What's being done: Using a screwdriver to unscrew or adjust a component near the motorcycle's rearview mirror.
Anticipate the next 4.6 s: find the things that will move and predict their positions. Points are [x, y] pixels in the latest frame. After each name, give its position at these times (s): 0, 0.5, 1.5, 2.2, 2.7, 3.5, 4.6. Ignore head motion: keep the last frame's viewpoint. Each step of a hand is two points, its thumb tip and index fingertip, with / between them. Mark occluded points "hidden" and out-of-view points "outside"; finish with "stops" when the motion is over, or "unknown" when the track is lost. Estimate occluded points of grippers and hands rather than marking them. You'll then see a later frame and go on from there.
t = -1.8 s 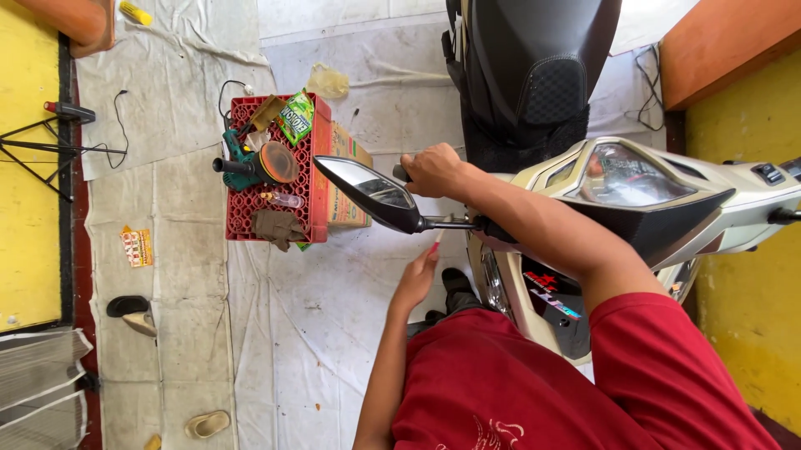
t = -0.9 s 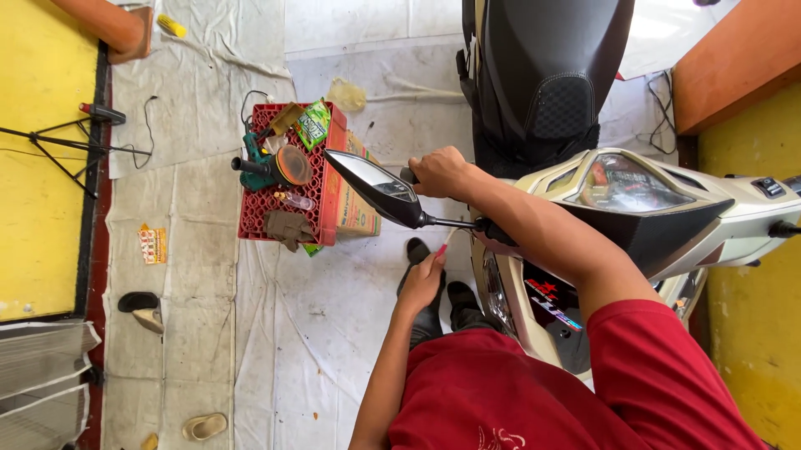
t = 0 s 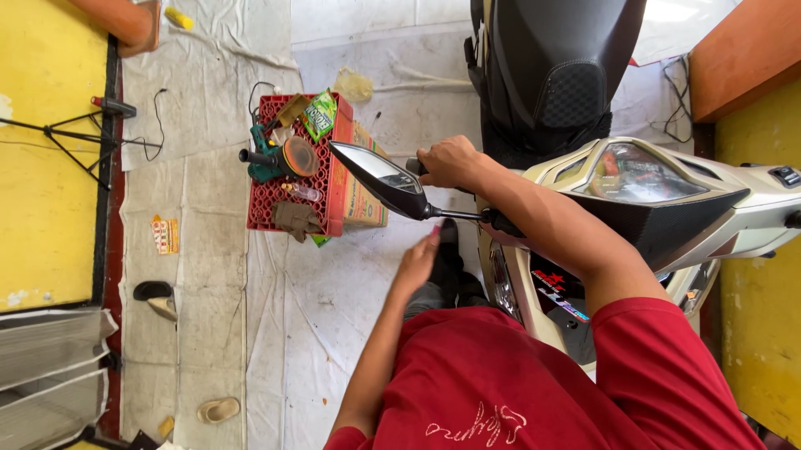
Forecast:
pink-and-white slim hand tool: [437, 230] [427, 236] [441, 242] [408, 239] [415, 242] [425, 238] [434, 240]
left hand: [434, 239]/[437, 244] [429, 245]/[433, 249] [436, 254]/[440, 258] [410, 248]/[415, 250] [414, 251]/[419, 259] [422, 250]/[425, 259] [431, 253]/[434, 255]

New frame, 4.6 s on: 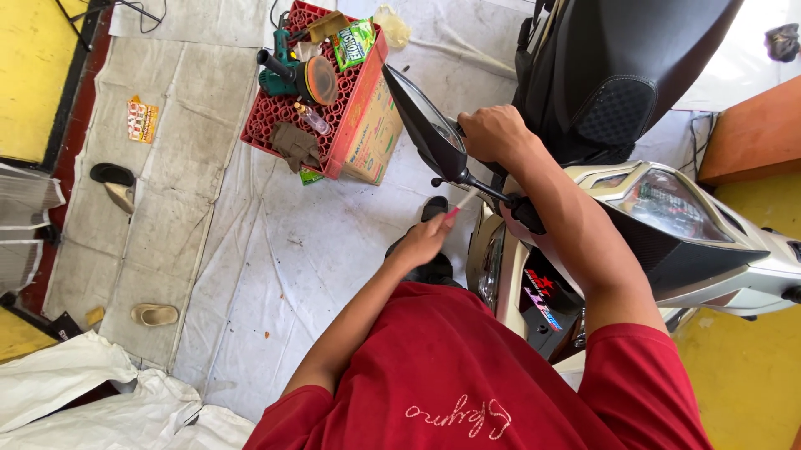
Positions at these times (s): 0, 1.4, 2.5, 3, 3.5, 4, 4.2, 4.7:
right hand: [463, 136]/[473, 131] [456, 133]/[466, 123] [467, 123]/[467, 122] [473, 127]/[464, 118] [468, 125]/[462, 118] [467, 122]/[465, 118] [465, 121]/[466, 120] [468, 125]/[468, 127]

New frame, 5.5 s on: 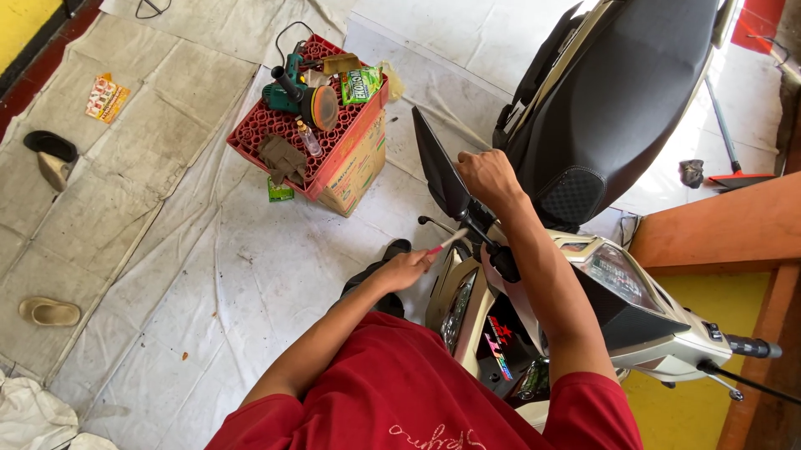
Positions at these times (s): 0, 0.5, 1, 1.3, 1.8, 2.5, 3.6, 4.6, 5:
pink-and-white slim hand tool: [443, 245] [443, 246] [451, 247] [429, 236] [423, 232] [445, 246] [432, 242] [430, 240] [438, 247]
left hand: [433, 259]/[428, 267] [432, 256]/[428, 264] [437, 257]/[430, 269] [422, 248]/[414, 261] [416, 244]/[410, 254] [435, 256]/[424, 270] [417, 256]/[422, 254] [420, 252]/[418, 256] [431, 257]/[429, 262]
right hand: [467, 167]/[471, 175] [471, 169]/[470, 175] [475, 178]/[467, 167] [469, 176]/[465, 168] [471, 180]/[464, 169] [471, 183]/[462, 168] [462, 188]/[460, 172] stops

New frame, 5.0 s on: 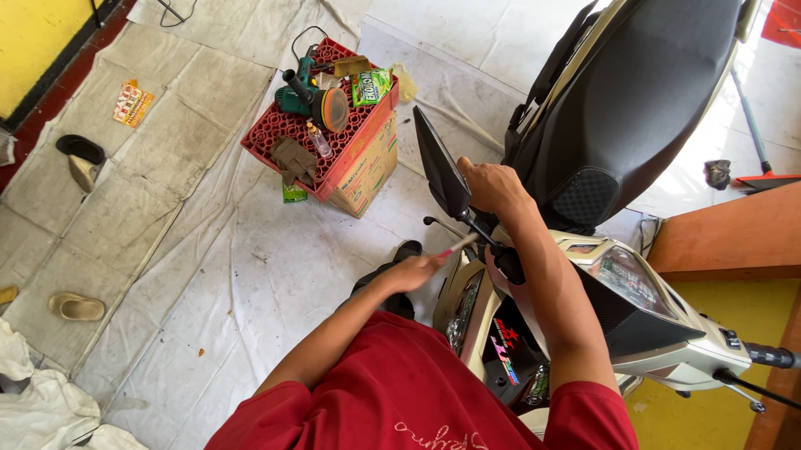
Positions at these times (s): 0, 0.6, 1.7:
pink-and-white slim hand tool: [452, 249] [424, 235] [419, 233]
left hand: [445, 259]/[443, 264] [417, 249]/[420, 250] [414, 244]/[413, 247]

